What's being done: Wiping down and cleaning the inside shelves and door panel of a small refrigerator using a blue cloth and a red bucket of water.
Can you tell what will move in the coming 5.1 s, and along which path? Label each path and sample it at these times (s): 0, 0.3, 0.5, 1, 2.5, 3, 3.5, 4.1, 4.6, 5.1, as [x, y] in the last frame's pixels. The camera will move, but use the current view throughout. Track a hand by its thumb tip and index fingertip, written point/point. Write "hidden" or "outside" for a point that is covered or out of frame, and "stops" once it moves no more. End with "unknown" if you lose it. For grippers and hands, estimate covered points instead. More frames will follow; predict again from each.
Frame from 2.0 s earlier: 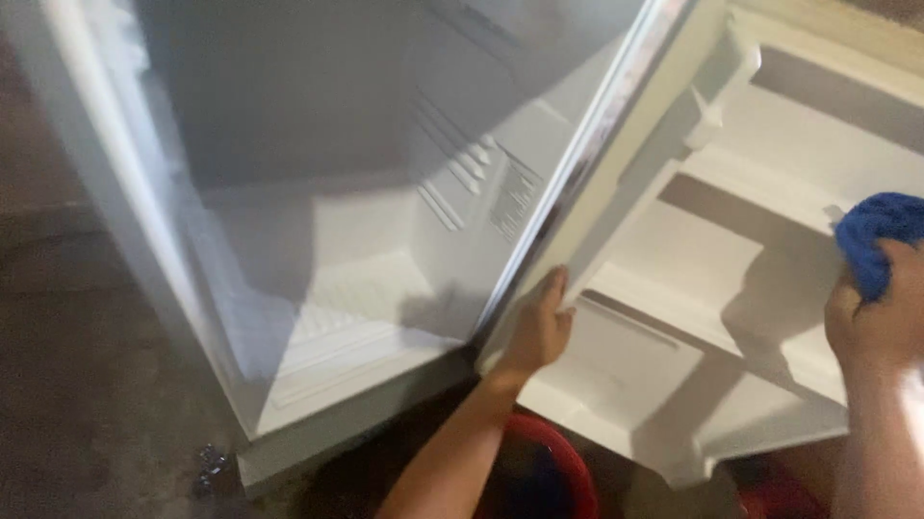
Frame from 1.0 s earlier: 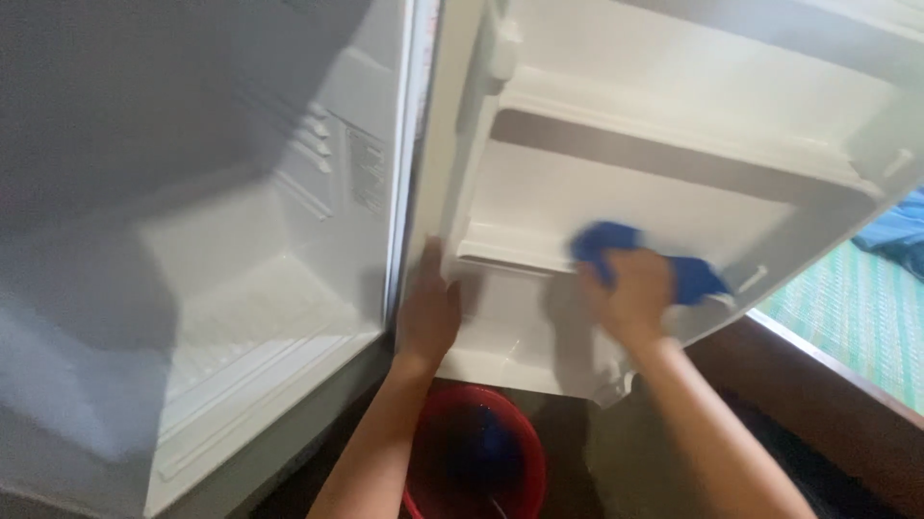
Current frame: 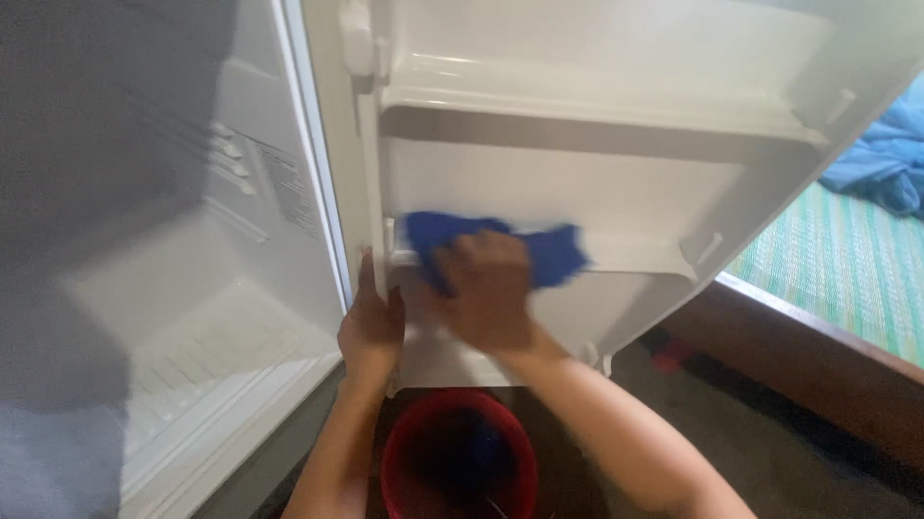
blue cleaning cloth: [488, 245] [491, 243] [612, 249] [458, 237] [445, 98] [767, 135] [556, 31] [722, 128] [662, 65] [536, 45]
white refrigerator door: [570, 195] [569, 195] [576, 198] [576, 180] [607, 192] [580, 183] [573, 193] [567, 193] [577, 198] [574, 196]
right hand: [425, 289]/[443, 258] [464, 287]/[458, 266] [583, 283]/[593, 252] [412, 272]/[407, 244] [449, 138]/[468, 74] [761, 176]/[817, 135] [558, 74]/[559, 15] [742, 95]/[710, 78] [634, 95]/[655, 74] [579, 67]/[549, 29]

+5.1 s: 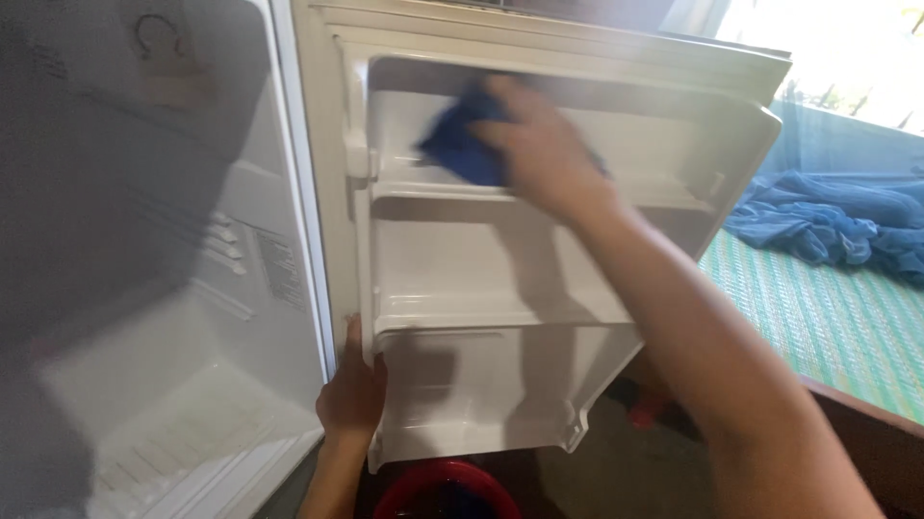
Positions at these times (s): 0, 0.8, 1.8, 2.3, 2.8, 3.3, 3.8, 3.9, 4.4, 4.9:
blue cleaning cloth: [474, 140] [599, 159] [653, 170] [614, 248] [515, 275] [472, 220] [623, 228] [589, 250] [449, 299] [485, 418]
left hand: [382, 357]/[350, 316] [383, 355]/[351, 315] [379, 350]/[348, 311] [376, 346]/[342, 307] [379, 339]/[349, 300] [379, 340]/[351, 299] [379, 340]/[349, 302] [380, 340]/[351, 301] [373, 332]/[348, 299] [378, 340]/[347, 301]
right hand: [509, 155]/[482, 129] [582, 181]/[606, 161] [626, 166]/[664, 181] [610, 268]/[623, 253] [493, 293]/[509, 280] [479, 232]/[477, 213] [582, 229]/[607, 226] [547, 252]/[570, 248] [377, 309]/[388, 299] [435, 411]/[450, 409]

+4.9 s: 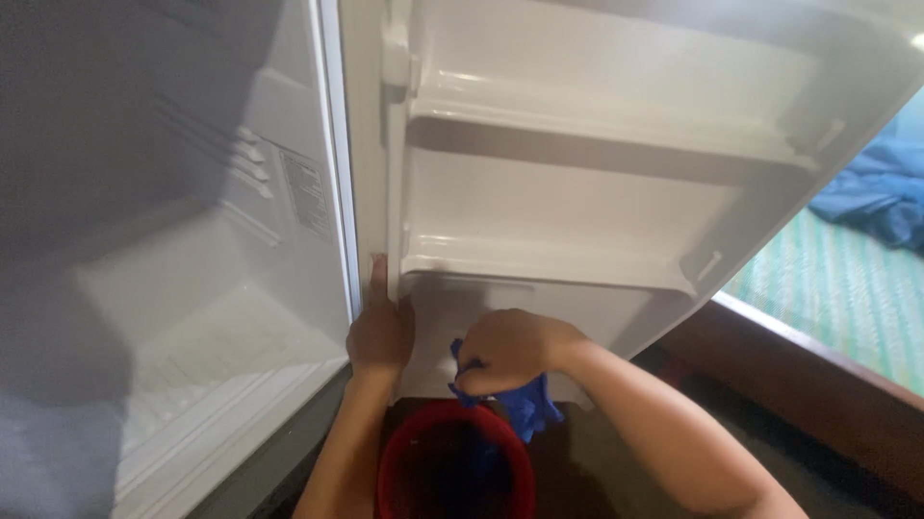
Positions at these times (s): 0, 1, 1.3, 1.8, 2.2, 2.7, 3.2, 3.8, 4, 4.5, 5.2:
blue cleaning cloth: [517, 395] [441, 239] [469, 252] [689, 305] [454, 228] [610, 233] [644, 277] [459, 235] [533, 229] [633, 299] [586, 184]
white refrigerator door: [577, 199] [553, 200] [545, 196] [535, 206] [555, 205] [559, 199] [565, 203] [557, 202] [549, 201] [557, 198] [550, 200]
left hand: [405, 299]/[374, 257] [469, 239]/[449, 205] [521, 223]/[491, 226] [691, 314]/[680, 301] [477, 246]/[456, 220] [622, 251]/[617, 226] [654, 297]/[655, 276] [480, 226]/[453, 211] [547, 217]/[522, 196] [631, 307]/[627, 285] [603, 204]/[625, 173]
right hand: [463, 384]/[478, 380] [637, 283]/[629, 265] [698, 233]/[686, 220] [702, 232]/[658, 208] [682, 226]/[663, 208] [679, 219]/[663, 204] [678, 224]/[662, 209] [688, 229]/[661, 213] stops

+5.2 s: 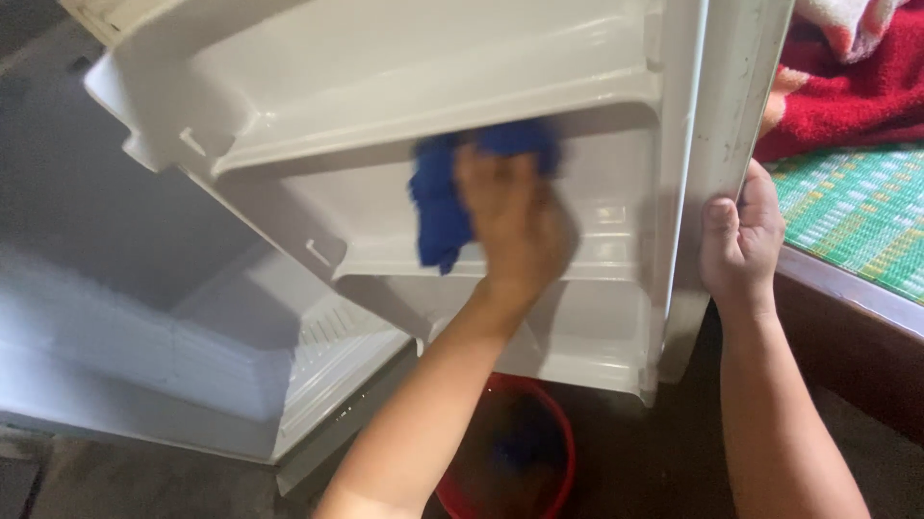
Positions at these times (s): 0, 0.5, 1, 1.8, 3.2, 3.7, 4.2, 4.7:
blue cleaning cloth: [465, 180] [543, 223] [399, 216] [369, 320] [388, 270] [484, 309] [436, 255] [601, 272]
left hand: [533, 188]/[524, 149] [586, 283]/[616, 253] [415, 273]/[433, 268] [341, 276]/[346, 257] [368, 225]/[361, 244] [459, 273]/[444, 261] [449, 255]/[443, 246] [628, 317]/[623, 301]
right hand: [718, 204]/[721, 163] [712, 208]/[712, 166] [700, 211]/[706, 179] [700, 226]/[702, 193] [693, 229]/[693, 195] [697, 233]/[693, 193] [718, 208]/[716, 182] [712, 213]/[717, 179]

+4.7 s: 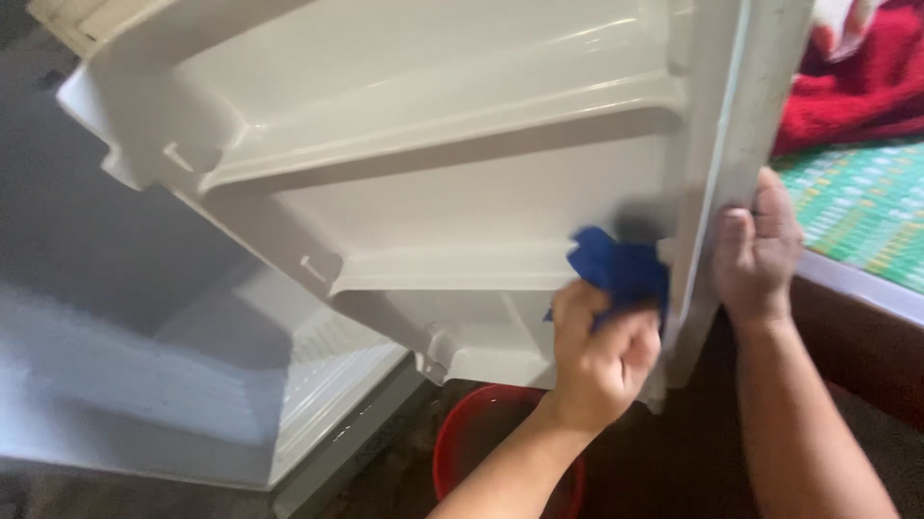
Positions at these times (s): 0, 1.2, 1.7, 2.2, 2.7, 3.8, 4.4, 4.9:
blue cleaning cloth: [618, 274] [596, 315] [634, 273] [649, 322] [803, 299] [657, 379] [645, 166] [662, 361]
white refrigerator door: [474, 205] [504, 192] [481, 205] [470, 230] [519, 237] [573, 200] [544, 169] [523, 220]
left hand: [647, 321]/[643, 304] [637, 329]/[648, 308] [620, 294]/[577, 255] [659, 344]/[631, 305] [813, 348]/[759, 193] [581, 135]/[564, 100] [572, 127]/[547, 94] [571, 184]/[568, 145]
right hand: [734, 209]/[733, 173] [746, 211]/[745, 160] [733, 208]/[741, 160] [734, 206]/[741, 164] [769, 341]/[806, 234] [643, 385]/[675, 365] [634, 171]/[700, 53] [655, 343]/[696, 332]

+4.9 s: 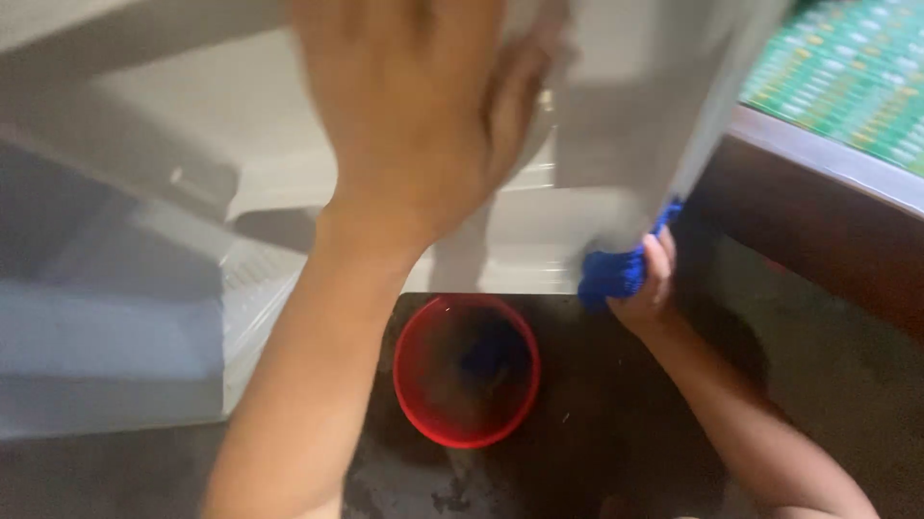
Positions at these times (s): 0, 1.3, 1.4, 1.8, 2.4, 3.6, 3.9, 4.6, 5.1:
blue cleaning cloth: [621, 268] [555, 176] [442, 189] [567, 211] [703, 193] [659, 195] [617, 221] [552, 243] [516, 243]
white refrigerator door: [448, 108] [346, 136] [334, 137] [340, 147] [352, 145] [373, 140] [363, 154] [310, 173] [314, 167]
left hand: [509, 54]/outside [383, 240]/[326, 185] [374, 235]/[317, 185] [364, 239]/[307, 191] [381, 228]/[306, 190] [383, 227]/[315, 175] [385, 221]/[313, 177] [359, 212]/[299, 177] [360, 211]/[299, 181]
right hand: [613, 251]/[655, 235] [515, 149]/[604, 150] [423, 173]/[471, 159] [555, 215]/[511, 210] [704, 215]/[717, 174] [612, 189]/[688, 185] [581, 218]/[631, 216] [563, 250]/[567, 225] [502, 251]/[508, 228]

